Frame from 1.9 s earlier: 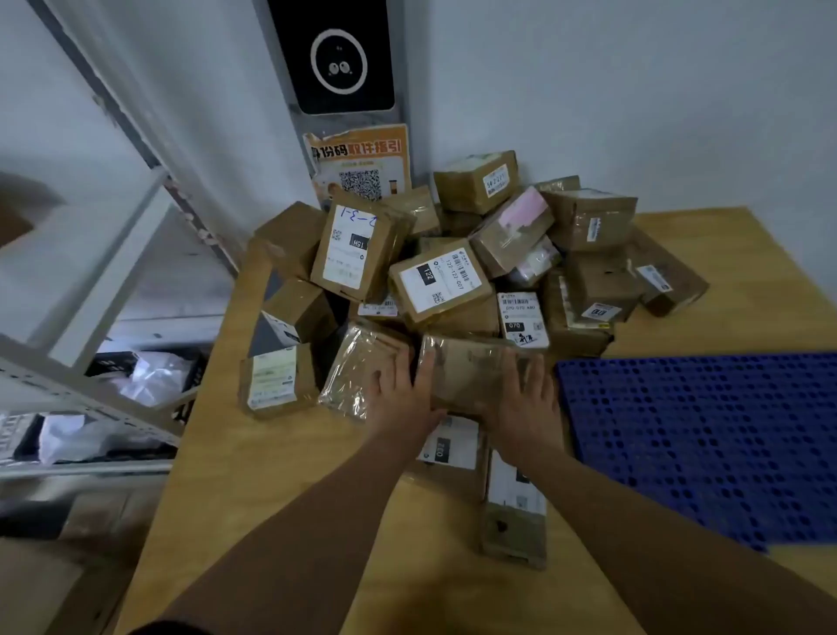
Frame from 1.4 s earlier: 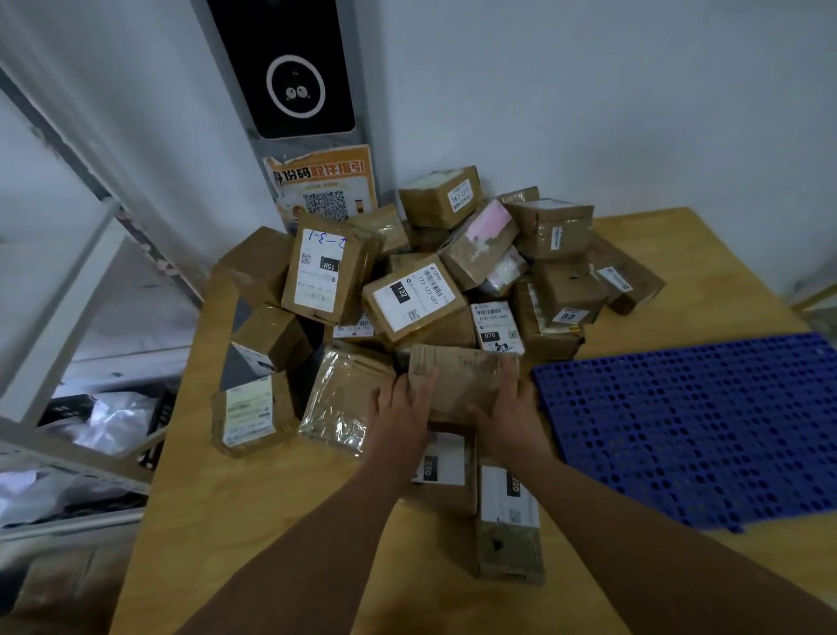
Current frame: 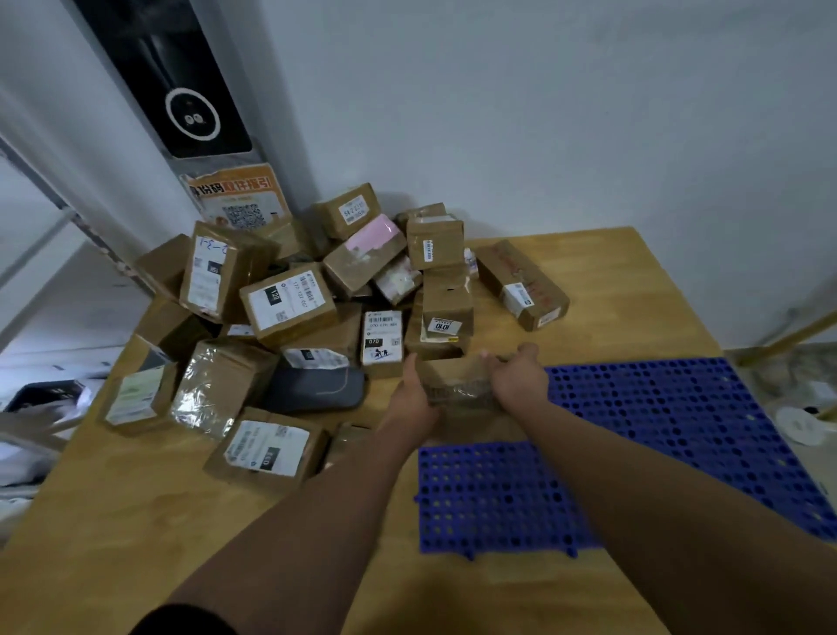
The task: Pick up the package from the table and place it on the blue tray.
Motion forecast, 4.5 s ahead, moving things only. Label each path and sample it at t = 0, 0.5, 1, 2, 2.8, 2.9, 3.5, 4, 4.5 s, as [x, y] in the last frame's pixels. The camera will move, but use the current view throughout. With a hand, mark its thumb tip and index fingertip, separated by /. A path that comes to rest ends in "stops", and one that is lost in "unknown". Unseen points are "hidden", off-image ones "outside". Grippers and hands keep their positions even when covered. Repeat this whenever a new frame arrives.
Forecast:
brown box with wide white label: [267, 449] [267, 449] [267, 449] [267, 449] [252, 459] [253, 456] [244, 462] [255, 451] [428, 497]
left hand: [443, 397]/[410, 351] [428, 393]/[413, 371] [419, 390]/[406, 371] [385, 467]/[378, 436] [214, 515]/[202, 484] [205, 504]/[195, 476] [215, 478]/[203, 473] [224, 480]/[197, 482] [387, 523]/[363, 512]
right hand: [484, 347]/[520, 351] [486, 373]/[505, 351] [474, 376]/[503, 352] [428, 421]/[437, 380] [256, 503]/[293, 434] [251, 498]/[289, 430] [222, 488]/[291, 432] [276, 460]/[303, 408] [455, 494]/[481, 452]

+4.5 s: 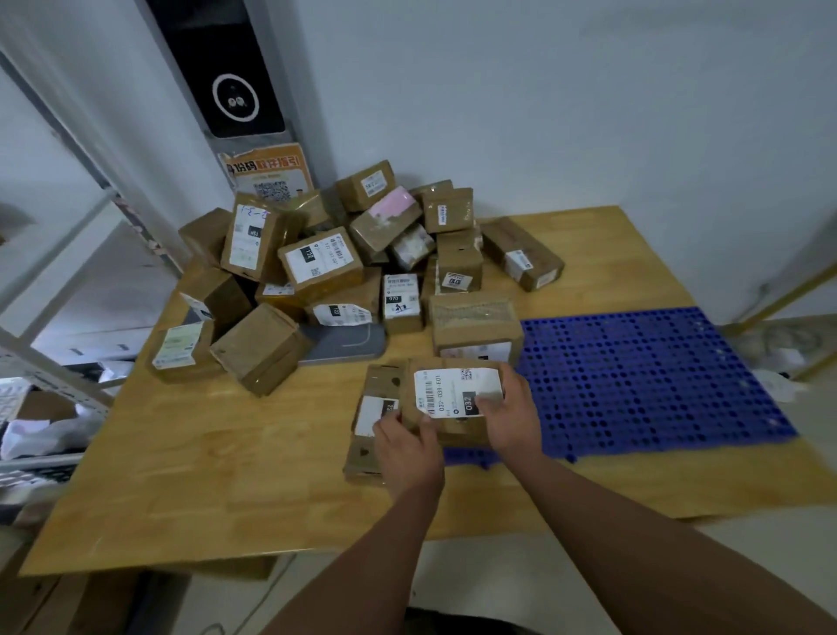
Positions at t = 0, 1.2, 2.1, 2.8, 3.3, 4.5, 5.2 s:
brown box with wide white label: [455, 399] [487, 384] [489, 383] [490, 388] [487, 391] [482, 381] [482, 381]
left hand: [423, 417]/[401, 414] [463, 399]/[443, 389] [475, 366]/[439, 343] [482, 365]/[449, 337] [480, 369]/[450, 341] [348, 426]/[318, 407] [254, 362]/[217, 349]
right hand: [477, 396]/[497, 365] [510, 375]/[525, 350] [511, 360]/[536, 329] [507, 362]/[523, 326] [504, 365]/[523, 329] [365, 405]/[368, 365] [265, 336]/[284, 308]

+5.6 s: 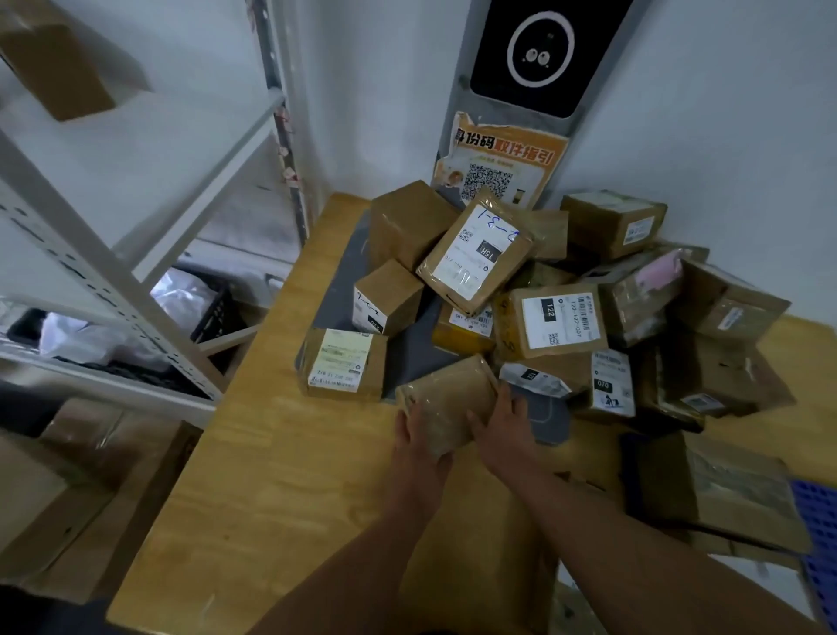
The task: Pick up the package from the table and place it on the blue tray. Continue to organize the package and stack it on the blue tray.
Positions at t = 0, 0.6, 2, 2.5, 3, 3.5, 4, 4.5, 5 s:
plain box wrapped in glossy tape: [450, 402] [534, 425] outside [830, 523] [815, 514] [835, 523] stops
left hand: [452, 451]/[416, 394] [531, 473]/[497, 423] outside [831, 535]/[783, 482] [819, 529]/[777, 483] [813, 520]/[763, 476] [675, 480]/[628, 445] [521, 422]/[486, 391] [507, 366]/[472, 328]
right hand: [468, 411]/[506, 382] [573, 424]/[594, 430] outside outside outside [818, 509]/[832, 488] [715, 459]/[718, 428] [589, 406]/[591, 390] [590, 374]/[616, 350]

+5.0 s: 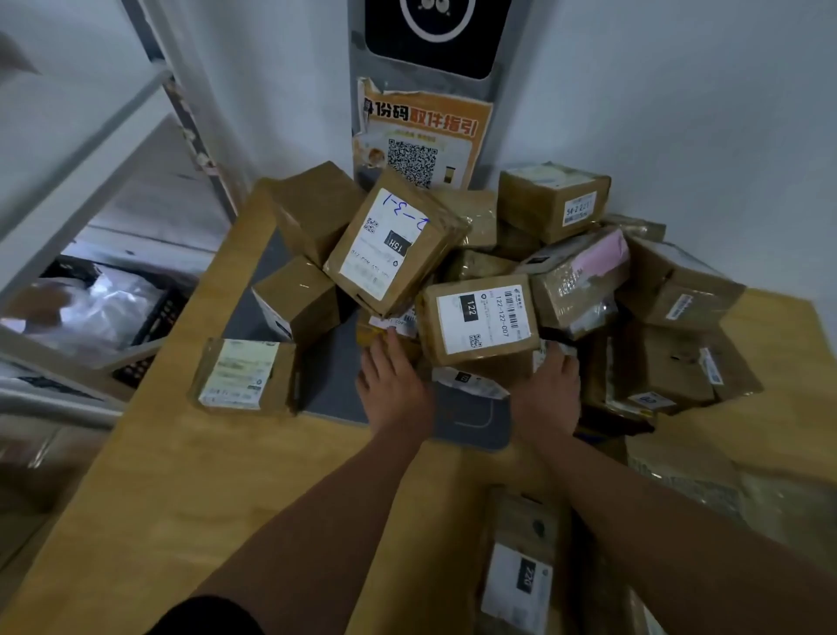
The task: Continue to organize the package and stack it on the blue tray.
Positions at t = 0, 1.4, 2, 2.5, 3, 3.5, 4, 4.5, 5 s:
box with blue handwriting on label: [391, 244] [475, 214] outside outside outside [797, 513] [787, 507] [805, 509] [825, 508]
left hand: [429, 371]/[388, 330] [473, 291]/[430, 240] outside outside outside outside outside outside [825, 564]/[796, 504]
right hand: [523, 375]/[552, 347] [527, 249]/[568, 230] outside outside outside outside outside outside outside

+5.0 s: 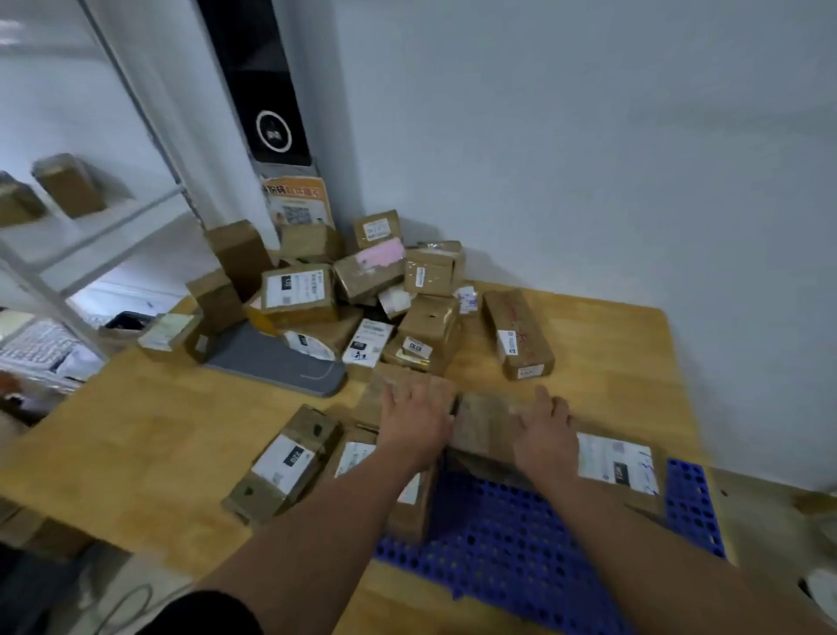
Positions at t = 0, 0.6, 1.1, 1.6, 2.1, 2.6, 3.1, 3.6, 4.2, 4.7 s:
long brown box with 122 label: [320, 336] [320, 336] [320, 336] [311, 340] [296, 335] [286, 337] [304, 358] [489, 430] [491, 531] [491, 516]
left hand: [444, 412]/[437, 377] [269, 365]/[268, 342] [270, 347]/[261, 330] [287, 352]/[277, 321] [275, 339]/[262, 317] [260, 343]/[244, 311] [277, 371]/[258, 331] [440, 435]/[432, 391] [452, 522]/[446, 474] [453, 521]/[443, 465]
right hand: [516, 413]/[543, 390] [342, 350]/[361, 334] [320, 336]/[341, 323] [305, 339]/[333, 322] [296, 334]/[317, 311] [297, 331]/[322, 309] [329, 367]/[353, 334] [557, 426]/[568, 403] [549, 519]/[570, 502] [527, 519]/[560, 494]

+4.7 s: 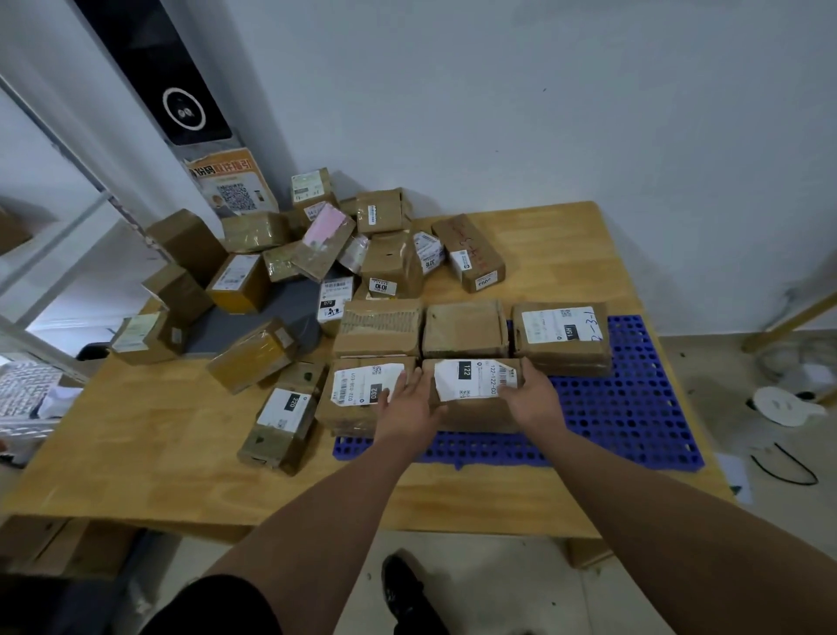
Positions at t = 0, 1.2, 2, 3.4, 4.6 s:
long brown box with 122 label: [473, 391] [487, 413] [474, 405] [471, 396] hidden
left hand: [442, 402]/[425, 363] [450, 431]/[438, 405] [431, 434]/[438, 394] [387, 372]/[384, 344] [219, 290]/[207, 277]
right hand: [502, 384]/[526, 360] [532, 398]/[542, 394] [507, 396]/[522, 401] [421, 370]/[428, 338] [229, 289]/[245, 266]

